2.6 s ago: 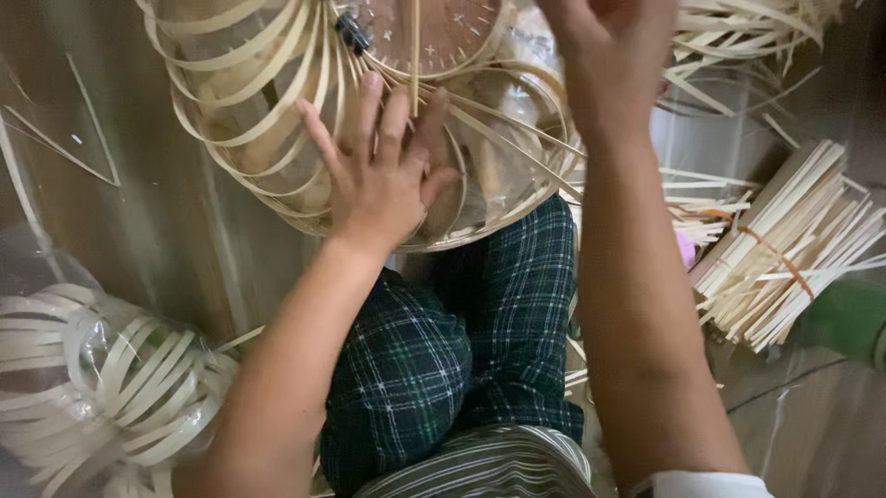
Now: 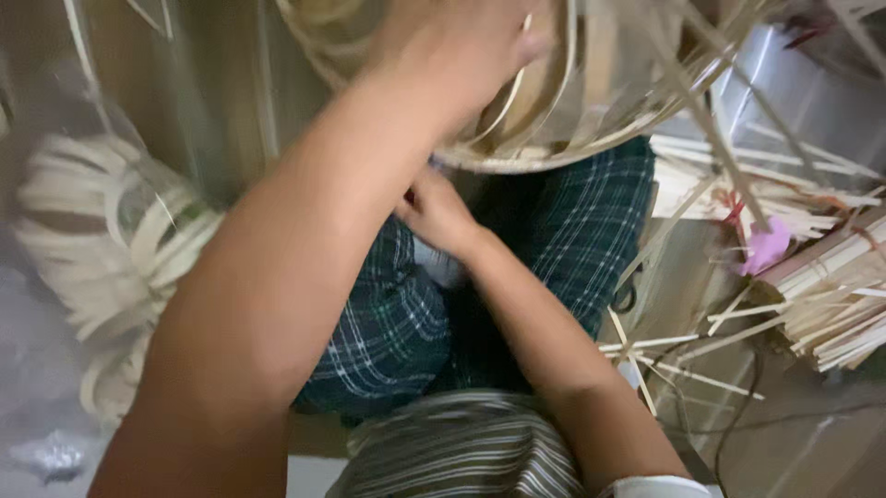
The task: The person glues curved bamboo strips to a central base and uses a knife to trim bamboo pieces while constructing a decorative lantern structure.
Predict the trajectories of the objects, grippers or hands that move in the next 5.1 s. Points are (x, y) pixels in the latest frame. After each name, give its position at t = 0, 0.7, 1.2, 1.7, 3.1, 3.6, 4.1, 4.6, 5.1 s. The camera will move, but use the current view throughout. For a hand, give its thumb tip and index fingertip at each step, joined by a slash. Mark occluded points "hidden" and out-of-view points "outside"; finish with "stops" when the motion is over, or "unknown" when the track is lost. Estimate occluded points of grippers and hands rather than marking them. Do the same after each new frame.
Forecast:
white glue bottle with yellow nozzle: hidden (637, 166) (612, 13) outside outside outside outside stops
left hand: (533, 48)/outside (542, 104)/outside (545, 90)/outside (545, 88)/outside (531, 87)/outside (526, 97)/outside (520, 94)/outside (474, 110)/outside (495, 98)/outside
right hand: (387, 198)/(384, 166) (611, 194)/(643, 142) (581, 38)/outside (544, 15)/outside outside outside (794, 104)/(833, 67) (624, 241)/(626, 231) (629, 230)/(632, 225)

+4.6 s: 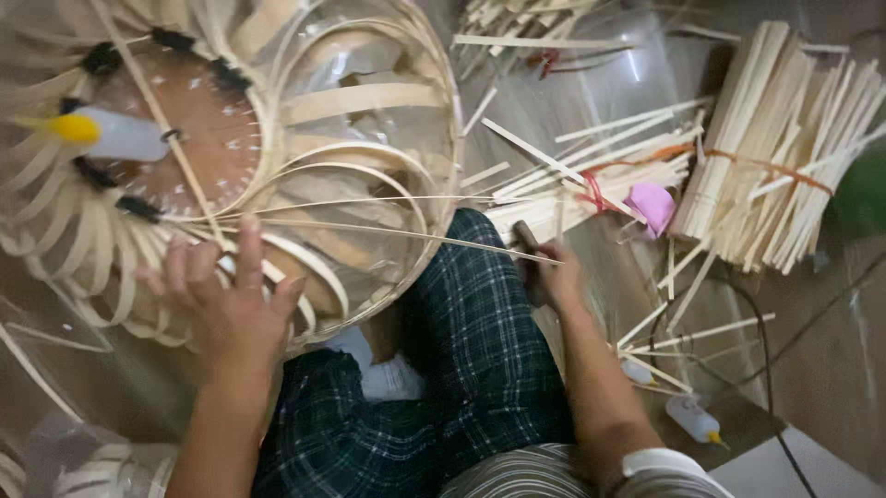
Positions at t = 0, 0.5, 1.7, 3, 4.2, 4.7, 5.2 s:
black binder clip: hidden hidden hidden (265, 188) (195, 202) stops
left hand: (307, 283)/(252, 221) (304, 277)/(250, 224) (317, 270)/(261, 214) (311, 265)/(242, 213) (299, 263)/(241, 219) (312, 262)/(241, 220) (310, 261)/(258, 225)
right hand: (547, 255)/(545, 245) (546, 244)/(548, 237) (586, 257)/(584, 250) (268, 202)/(243, 198) (210, 258)/(143, 217) (368, 321)/(353, 294) (202, 234)/(164, 192)

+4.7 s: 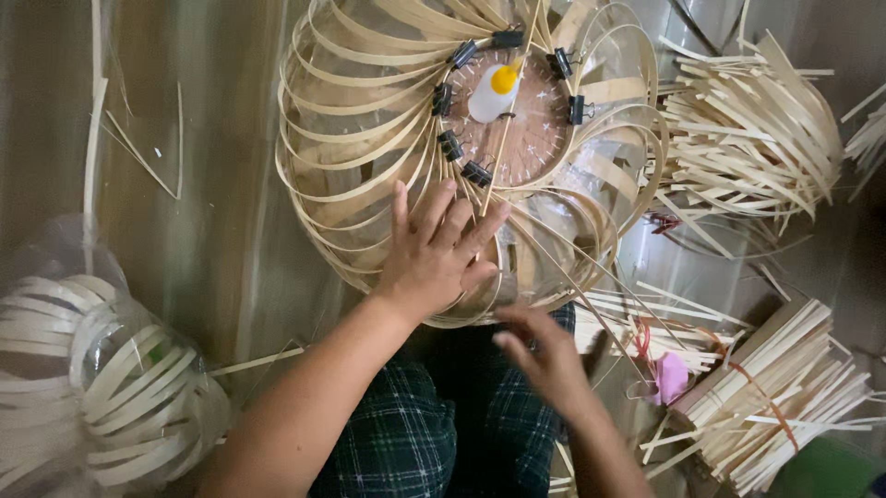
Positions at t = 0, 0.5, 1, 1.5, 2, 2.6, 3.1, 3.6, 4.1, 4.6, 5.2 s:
round bamboo lantern frame: (473, 138) (473, 138) (473, 138) (473, 138) (473, 138) (473, 138) (482, 162) (493, 116) (485, 118) (468, 134) (431, 163)
black binder clip: (476, 174) (476, 174) (465, 161) (456, 163) (479, 155) stops
thin bamboo strip: (570, 284) (570, 284) (570, 284) (570, 284) (570, 284) (570, 284) (570, 284) (570, 284) (578, 251) (501, 235) (481, 233)
left hand: (497, 267)/(504, 208) (500, 266)/(497, 217) (498, 262)/(492, 199) (498, 256)/(493, 195) (497, 265)/(494, 211) (498, 271)/(506, 226) (453, 247)/(458, 212) (314, 267)/(291, 237) (346, 273)/(336, 251) (396, 277)/(384, 254) (410, 279)/(395, 255)
right hand: (498, 340)/(500, 311) (498, 202)/(513, 161) (473, 157)/(485, 143) (461, 160)/(471, 146) (488, 194)/(501, 151) (488, 369)/(487, 351) (492, 358)/(486, 349) (523, 317)/(520, 306) (615, 351)/(639, 319) (480, 371)/(476, 356) (443, 296)/(428, 286)

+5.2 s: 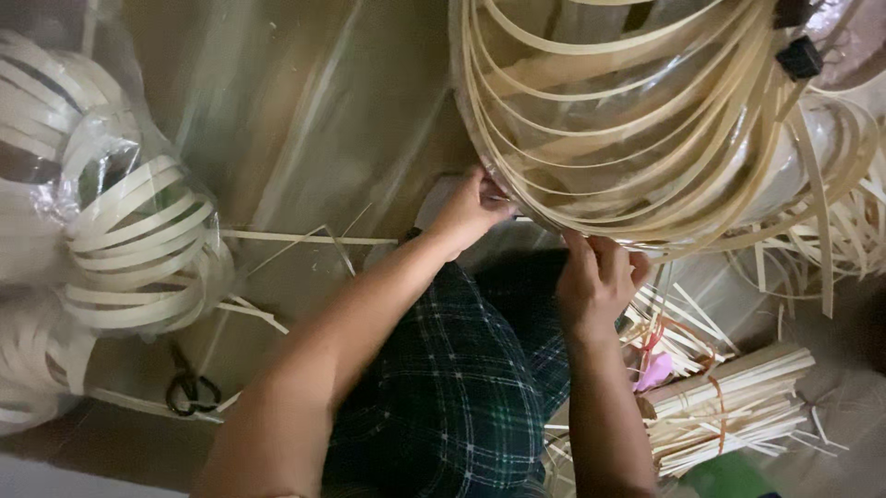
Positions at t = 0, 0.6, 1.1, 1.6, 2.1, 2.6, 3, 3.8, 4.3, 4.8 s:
round bamboo lantern frame: (664, 90) (707, 90) (714, 113) stops
thin bamboo strip: (741, 208) (768, 219) (788, 215) (797, 219) (804, 220) (764, 238) stops
thin bamboo strip: (817, 201) (817, 201) (817, 201) (817, 201) (817, 201) (817, 201) (702, 220) (696, 221) (701, 216) (716, 204)
left hand: (513, 206)/(501, 173) (502, 210)/(497, 178) (489, 225)/(483, 216) (514, 239)/(519, 226) (516, 253)/(551, 231) (514, 250)/(563, 232) (516, 250)/(567, 243) stops
right hand: (576, 244)/(571, 229) (593, 255)/(588, 236) (592, 264)/(591, 246) (594, 257)/(595, 243) (597, 259)/(604, 245) (794, 308)/(842, 306) (627, 299)/(632, 286) (623, 270)/(629, 268) (620, 265)/(625, 258) (621, 261)/(625, 257)

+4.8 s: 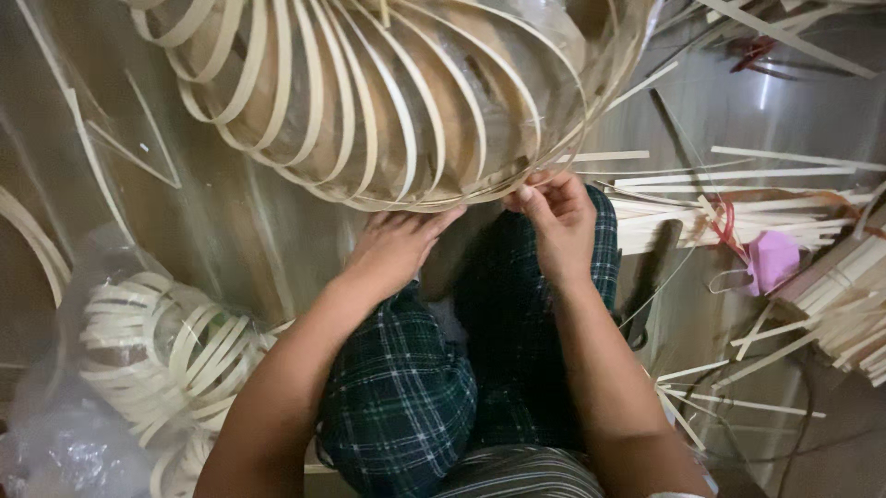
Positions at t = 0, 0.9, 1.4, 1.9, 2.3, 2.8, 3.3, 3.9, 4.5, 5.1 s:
wooden-handled knife: (651, 277) (651, 277) (651, 277) (651, 277) (651, 277) (651, 277) (666, 259) (686, 236) (737, 272) (551, 271)
thin bamboo strip: (570, 76) (571, 121) (563, 126) (559, 128) (571, 120) (561, 135) hidden hidden hidden hidden
left hand: (433, 241)/(464, 204) (433, 232)/(438, 208) (444, 242)/(471, 208) (428, 217)/(474, 182) (427, 215)/(472, 183) (433, 218)/(458, 189) (368, 258)/(393, 237) (371, 254)/(395, 233) (352, 251)/(372, 236) (368, 258)/(375, 240)
right hand: (527, 191)/(533, 183) (543, 163)/(552, 160) (539, 157)/(546, 155) (536, 162)/(542, 158) (531, 167)/(540, 162) (531, 165)/(539, 156) (654, 222)/(658, 212) (701, 237)/(745, 196) (734, 245)/(764, 238) (534, 255)/(541, 226)

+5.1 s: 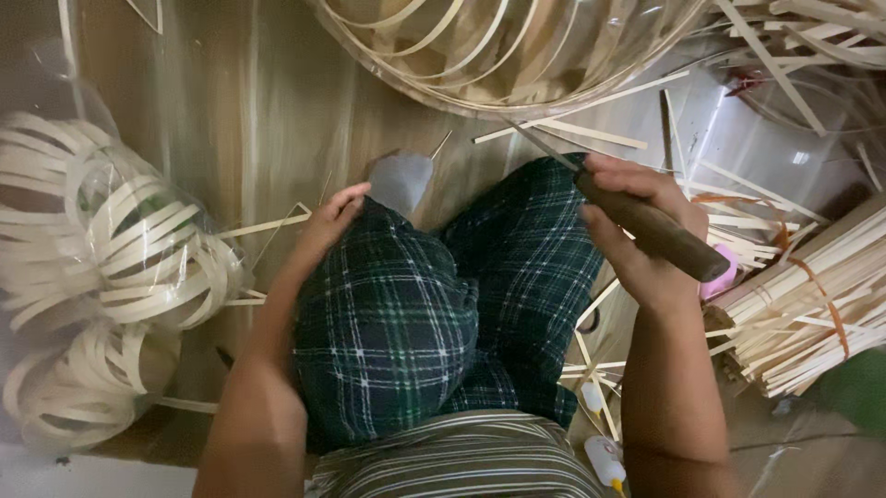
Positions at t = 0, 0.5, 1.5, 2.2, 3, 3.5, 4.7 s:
wooden-handled knife: (630, 210) (595, 206) (344, 169) (335, 167) (331, 172) (340, 180) (364, 161)
left hand: (360, 201)/(369, 186) (360, 199)/(370, 187) (386, 169)/(382, 138) (380, 166)/(371, 138) (380, 169)/(373, 139) (383, 182)/(379, 155) (414, 169)/(395, 134)
right hand: (583, 209)/(604, 179) (553, 206)/(568, 182) (515, 121)/(510, 100) (496, 103)/(497, 98) (493, 107)/(494, 98) (492, 121)/(494, 110) (521, 125)/(527, 121)

